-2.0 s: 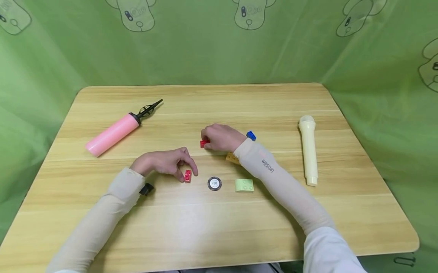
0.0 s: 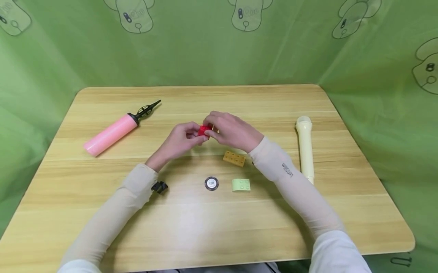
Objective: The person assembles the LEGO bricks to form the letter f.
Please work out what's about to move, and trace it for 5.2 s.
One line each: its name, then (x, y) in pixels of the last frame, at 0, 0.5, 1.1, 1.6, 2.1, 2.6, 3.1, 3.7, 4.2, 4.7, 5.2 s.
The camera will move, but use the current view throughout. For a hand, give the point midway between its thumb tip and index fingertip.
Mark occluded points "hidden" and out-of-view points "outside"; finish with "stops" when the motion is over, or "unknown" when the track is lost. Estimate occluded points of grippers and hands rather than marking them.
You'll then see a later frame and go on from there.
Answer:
small red LEGO brick: (201, 134) (203, 135) (203, 135) (205, 133) (204, 136) (206, 145) (205, 149) (205, 150) (205, 152) stops
small red LEGO brick: (204, 130) (205, 130) (204, 130) (207, 129) (205, 130) (207, 141) (205, 142) (205, 144) (205, 146) (205, 151) (204, 150)
flat yellow LEGO plate: (234, 159) (234, 159) (234, 159) (234, 159) (234, 159) (234, 159) (234, 159) (231, 157) (223, 148) (213, 143) (209, 143)
left hand: (217, 136) (218, 136) (218, 137) (220, 136) (217, 138) (217, 148) stops
right hand: (216, 132) (216, 132) (217, 133) (218, 132) (212, 131) (214, 142) (220, 141) (244, 161) (235, 151) (225, 146) (219, 145)

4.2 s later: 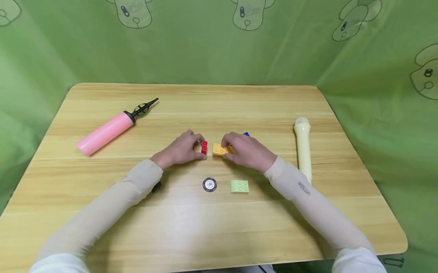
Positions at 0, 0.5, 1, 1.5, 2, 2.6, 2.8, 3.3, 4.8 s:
flat yellow LEGO plate: (222, 149) (213, 144) (209, 143) stops
right hand: (234, 152) (225, 146) (218, 145) (216, 145) (218, 145) (216, 145) (216, 145) (216, 146) (256, 137)

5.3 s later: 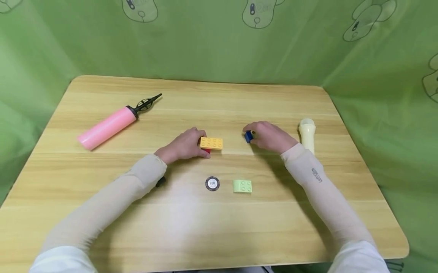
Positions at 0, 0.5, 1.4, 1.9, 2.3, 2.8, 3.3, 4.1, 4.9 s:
small blue LEGO brick: (248, 136) (232, 134) (212, 138) stops
right hand: (256, 138) (242, 137) (220, 142) (220, 144) (220, 144) (219, 145) (219, 145) (217, 144) (245, 191)

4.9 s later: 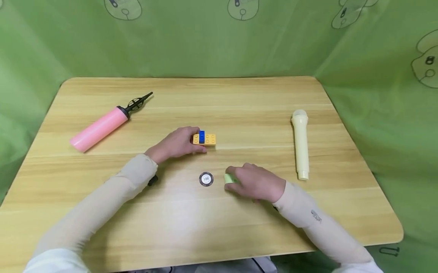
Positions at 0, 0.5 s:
light green curved LEGO brick: (231, 178) (230, 156)
right hand: (238, 185) (238, 168)

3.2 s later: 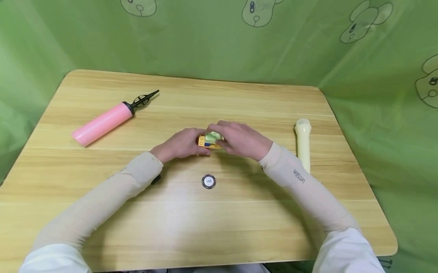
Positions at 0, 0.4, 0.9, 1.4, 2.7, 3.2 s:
small red LEGO brick: hidden hidden (206, 151) (209, 149) (208, 139) (210, 138)
small red LEGO brick: hidden hidden (206, 150) (209, 146) (209, 131) (211, 130)
flat yellow LEGO plate: (209, 144) (208, 145) (210, 145) (213, 141) (212, 125) (213, 125)
small blue LEGO brick: (207, 144) (207, 144) (208, 145) (210, 139) (210, 121) (211, 120)
light green curved LEGO brick: (214, 137) (213, 139) (215, 138) (215, 133) (215, 113) (215, 113)
left hand: (223, 142) (223, 144) (223, 142) (222, 146) (222, 127) (223, 127)
right hand: (223, 140) (223, 140) (222, 140) (225, 131) (227, 113) (227, 113)

